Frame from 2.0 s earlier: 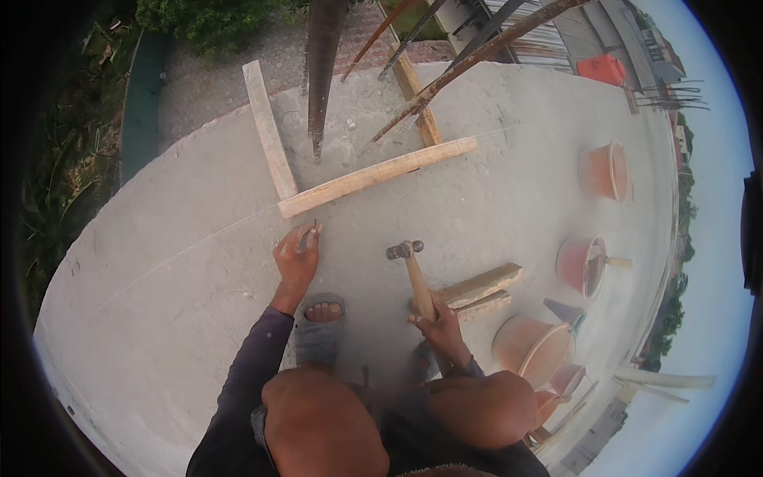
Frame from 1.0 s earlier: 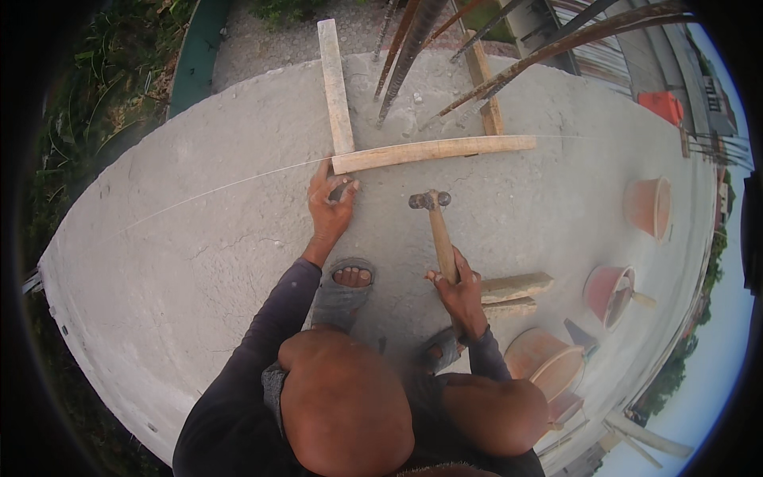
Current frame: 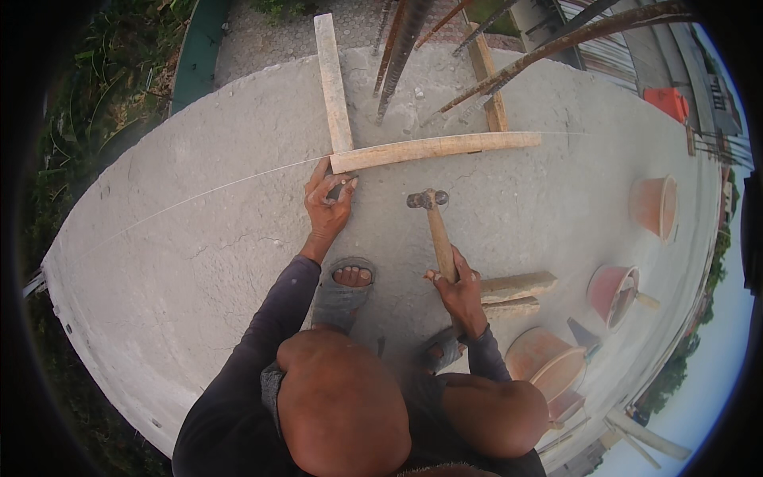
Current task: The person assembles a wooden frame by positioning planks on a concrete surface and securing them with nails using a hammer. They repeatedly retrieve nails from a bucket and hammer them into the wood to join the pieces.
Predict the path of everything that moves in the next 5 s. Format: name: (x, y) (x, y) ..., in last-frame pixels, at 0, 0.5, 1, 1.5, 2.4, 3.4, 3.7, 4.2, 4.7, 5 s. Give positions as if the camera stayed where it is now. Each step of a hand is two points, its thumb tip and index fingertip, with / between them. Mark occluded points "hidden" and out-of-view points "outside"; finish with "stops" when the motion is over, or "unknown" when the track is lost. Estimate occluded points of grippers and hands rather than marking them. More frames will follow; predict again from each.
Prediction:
ball-peen hammer with wooden handle: (439, 238) (439, 234) (429, 224) (416, 207) (409, 207) (413, 203) (428, 218) (472, 248) (488, 232) (468, 230)
steel nail: (347, 182) (334, 182) (372, 169) (373, 166) (373, 166) (372, 165) hidden hidden hidden hidden
left hand: (353, 182)/(347, 176) (338, 187)/(333, 180) (371, 173)/(369, 165) (373, 169)/(367, 158) (374, 167)/(364, 152) (373, 167)/(365, 151) (360, 177)/(349, 159) (305, 41)/(297, 40) (334, 39)/(308, 28) (329, 44)/(321, 31)
right hand: (433, 273)/(446, 242) (436, 270)/(447, 239) (422, 259)/(438, 225) (415, 237)/(432, 206) (412, 236)/(429, 201) (413, 231)/(431, 198) (426, 249)/(444, 218) (460, 262)/(462, 249) (475, 245)/(474, 241) (458, 243)/(461, 228)

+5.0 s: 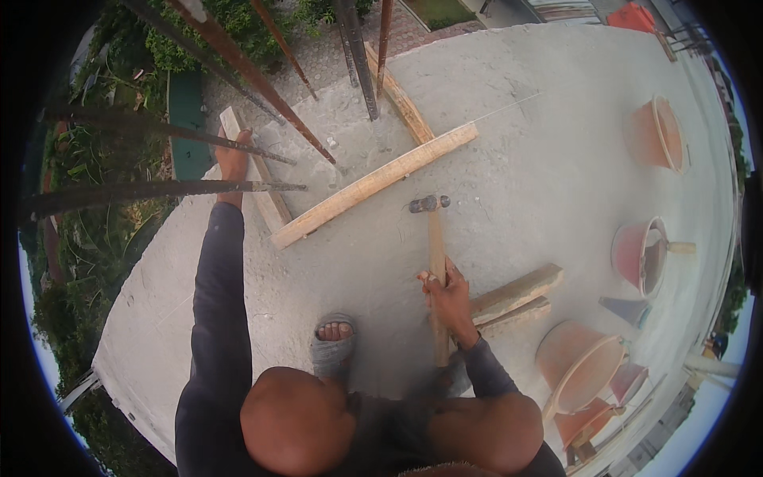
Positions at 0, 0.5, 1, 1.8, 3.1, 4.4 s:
ball-peen hammer with wooden handle: (436, 256) (464, 240) (417, 258) (468, 164) (548, 257) (529, 250)
U-shaped wooden frame: (377, 180) (374, 183) (374, 181) (375, 178) (390, 163) (383, 161)
left hand: (246, 130)/(239, 119) (247, 134)/(236, 124) (256, 126)/(238, 123) (257, 134)/(231, 124) (399, 101)/(384, 92) (396, 98)/(377, 92)
right hand: (427, 275)/(430, 256) (452, 260)/(458, 241) (412, 285)/(425, 254) (472, 201)/(487, 165) (539, 278)/(544, 256) (519, 268)/(525, 246)

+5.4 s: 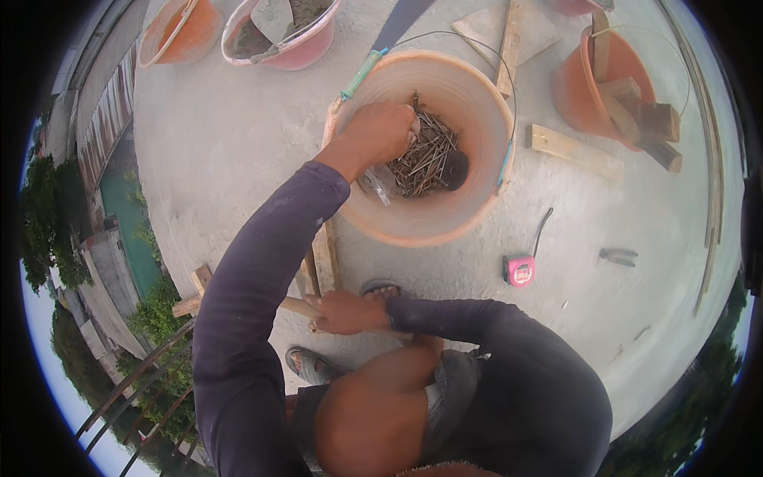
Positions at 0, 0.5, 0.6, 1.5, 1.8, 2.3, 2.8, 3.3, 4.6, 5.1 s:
ball-peen hammer with wooden handle: (303, 308) (308, 279) (310, 270) (288, 262) (246, 257) (198, 250) (212, 255) (206, 263) (192, 290) (189, 293)
steel nail: hidden hidden hidden (191, 280) (184, 290) (180, 300) (187, 303) (191, 301) (195, 296) hidden
left hand: (405, 131)/(407, 132) (408, 121)/(402, 123) (405, 118)/(400, 119) (200, 298)/(197, 278) (190, 313)/(185, 283) (186, 301)/(184, 292) (181, 300)/(182, 298) (187, 297)/(186, 297) (194, 294)/(191, 294) (198, 290)/(196, 309)
right hand: (316, 323)/(312, 302) (327, 300)/(321, 269) (329, 295)/(324, 262) (296, 282)/(294, 265) (257, 274)/(250, 256) (210, 266)/(201, 247) (222, 272)/(215, 251) (214, 277)/(206, 255) (204, 290)/(187, 279) (203, 289)/(184, 281)

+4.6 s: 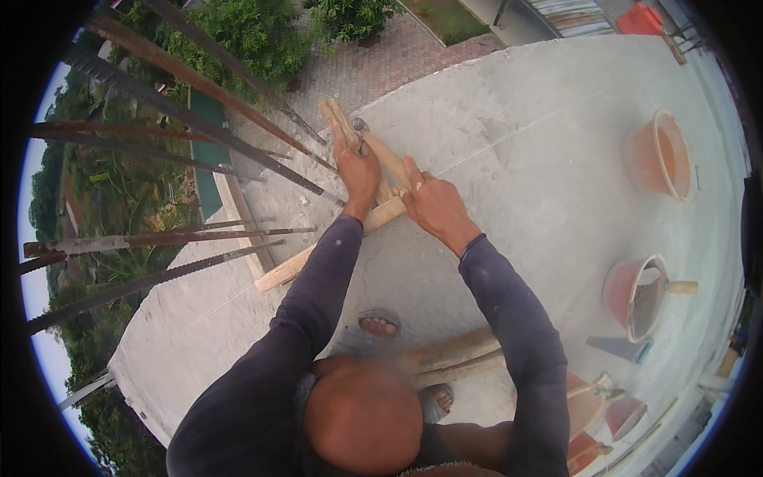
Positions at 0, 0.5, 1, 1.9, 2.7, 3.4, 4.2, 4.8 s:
ball-peen hammer with wooden handle: (392, 163) (387, 157) (385, 150) (398, 158) (465, 373) (441, 376) (443, 384) (456, 363)
left hand: (366, 143)/(360, 131) (368, 146)/(332, 133) (370, 144)/(333, 133) (371, 141)/(332, 131) (553, 354)/(549, 342) (562, 376)/(558, 373) (567, 382)/(565, 379) (392, 450)/(396, 426)
right hand: (401, 194)/(410, 155) (402, 192)/(408, 152) (394, 187)/(405, 149) (407, 187)/(420, 150) (445, 398)/(468, 378) (422, 399)/(444, 373) (428, 403)/(448, 378) (442, 388)/(450, 365)

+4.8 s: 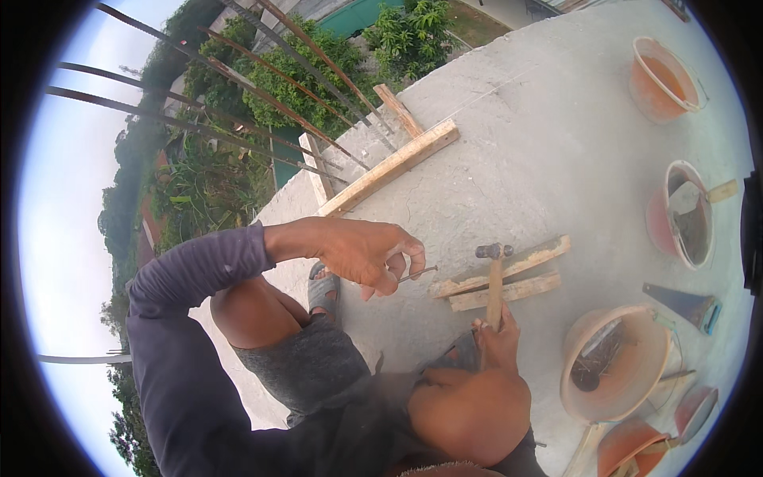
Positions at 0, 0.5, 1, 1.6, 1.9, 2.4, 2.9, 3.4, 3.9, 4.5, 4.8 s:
ball-peen hammer with wooden handle: (495, 296) (468, 268) (390, 264) (446, 307) (429, 279) (406, 209) stops
steel nail: (420, 273) (291, 220) (304, 169) (297, 176) hidden hidden hidden hidden hidden hidden hidden
left hand: (388, 292)/(402, 282) (290, 231)/(292, 236) (299, 163)/(301, 161) (291, 161)/(297, 158) (313, 138)/(313, 143) (319, 136)/(321, 138) (321, 142)/(321, 139) (318, 140)/(319, 142) stops
right hand: (479, 323)/(489, 300) (458, 295)/(467, 269) (388, 291)/(399, 260) (435, 335)/(456, 304) (424, 307)/(440, 276) (401, 234)/(416, 205) (405, 231)/(420, 201) (408, 230)/(420, 199) (405, 228)/(419, 200) stops

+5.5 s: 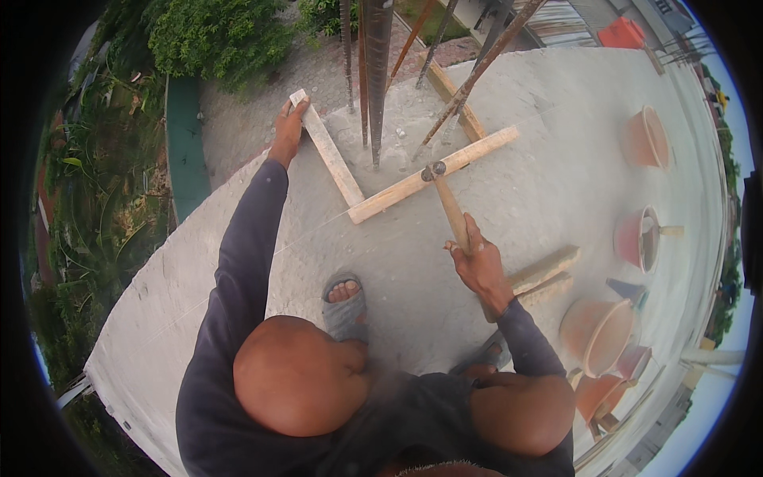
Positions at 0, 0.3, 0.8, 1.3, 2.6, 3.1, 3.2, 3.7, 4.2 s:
ball-peen hammer with wooden handle: (455, 219) (439, 225) (441, 243) (435, 225) (363, 187) stops
steel nail: hidden hidden (305, 153) (322, 157) stops
left hand: (308, 99)/(294, 100) (270, 118)/(266, 119) (298, 143)/(299, 146) (325, 159)/(324, 154) (324, 164)/(325, 156) stops
right hand: (452, 249)/(467, 214) (439, 257)/(455, 221) (446, 274)/(453, 234) (443, 255)/(445, 211) (361, 213)/(375, 181) (362, 215)/(377, 183) (362, 215)/(377, 182) (366, 216)/(374, 179) (364, 218)/(370, 181)

